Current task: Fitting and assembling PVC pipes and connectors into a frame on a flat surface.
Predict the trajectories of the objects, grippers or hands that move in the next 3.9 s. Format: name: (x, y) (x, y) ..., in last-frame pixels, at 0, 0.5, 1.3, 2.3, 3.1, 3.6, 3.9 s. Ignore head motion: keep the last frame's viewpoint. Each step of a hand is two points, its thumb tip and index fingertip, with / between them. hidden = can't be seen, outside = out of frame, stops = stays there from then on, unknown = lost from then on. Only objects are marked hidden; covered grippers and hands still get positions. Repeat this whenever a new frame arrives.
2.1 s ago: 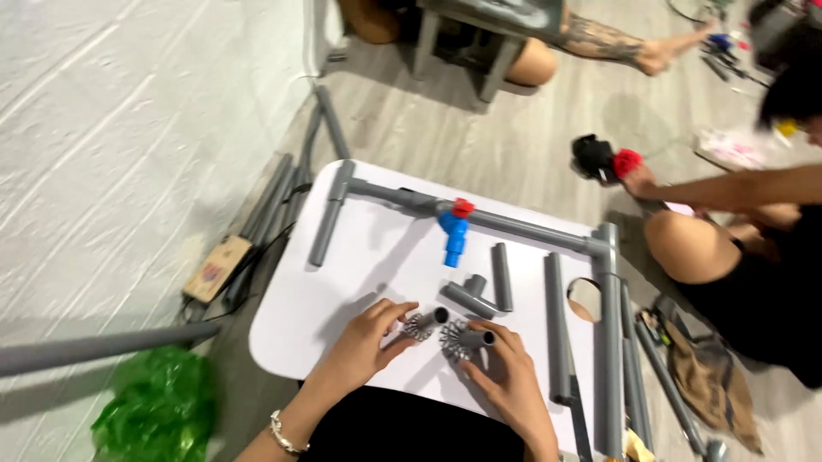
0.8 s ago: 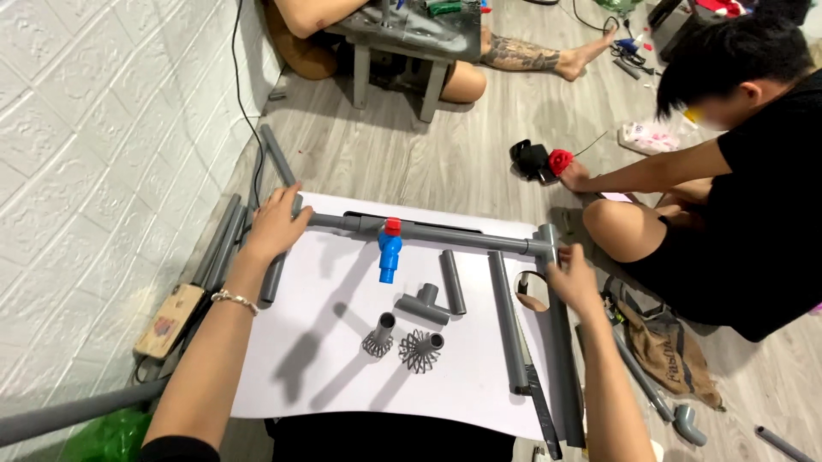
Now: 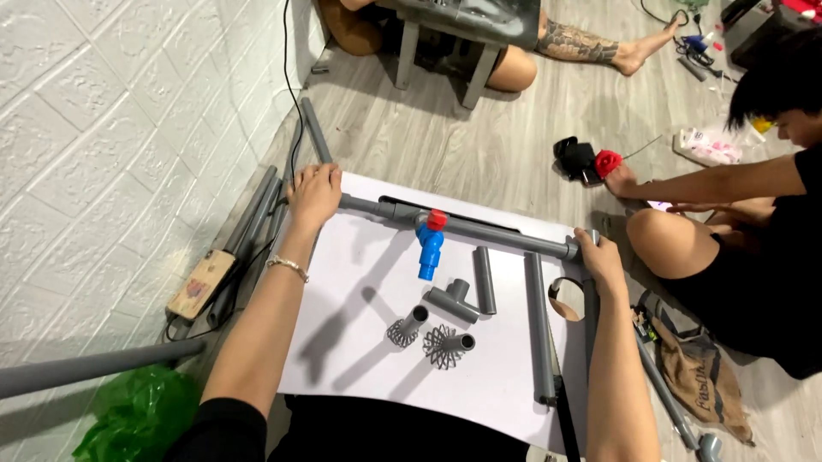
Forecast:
gray PVC pipe frame with blue and red valve: (455, 225) (452, 221) (443, 213) (442, 209) stops
left hand: (337, 171)/(334, 171) (329, 139)/(337, 143) (325, 130)/(348, 155) (339, 131)/(352, 162) (353, 146)/(357, 164) (350, 147)/(352, 161) (348, 147)/(351, 160)
right hand: (578, 230)/(589, 241) (622, 208)/(594, 216) (593, 198)/(561, 228) (571, 195)/(568, 232) (573, 195)/(561, 225) stops

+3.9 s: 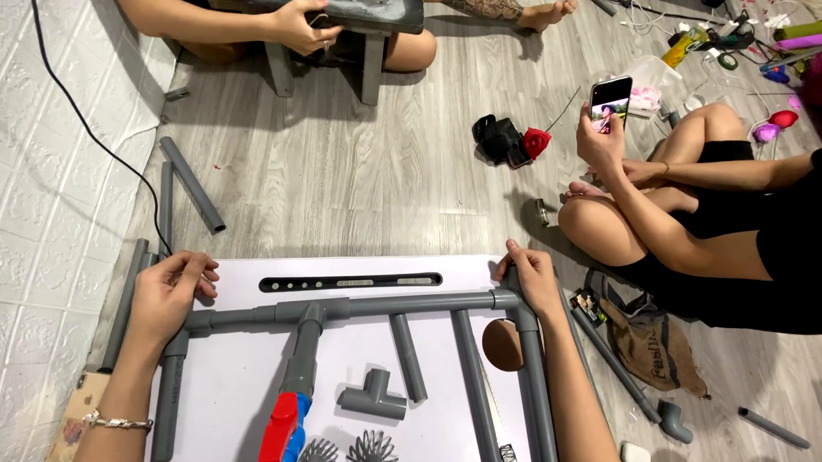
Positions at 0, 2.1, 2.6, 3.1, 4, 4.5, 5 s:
gray PVC pipe frame with blue and red valve: (349, 308) (341, 351) stops
left hand: (203, 259)/(215, 270) (197, 305)/(203, 301) (192, 302)/(202, 302) (189, 302)/(200, 303) (193, 304)/(202, 307) stops
right hand: (511, 244)/(499, 276) (583, 223)/(594, 198) (574, 243)/(611, 201) (591, 229)/(616, 193) (583, 225)/(609, 187) (587, 230)/(618, 194) (580, 220)/(601, 197)

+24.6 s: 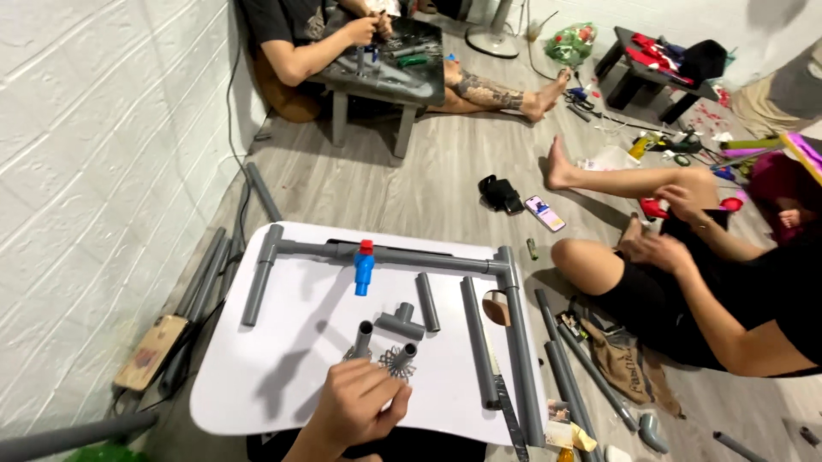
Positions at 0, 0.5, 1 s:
left hand: (403, 385)/(395, 396) (407, 417)/(399, 426) (354, 395)/(350, 406)

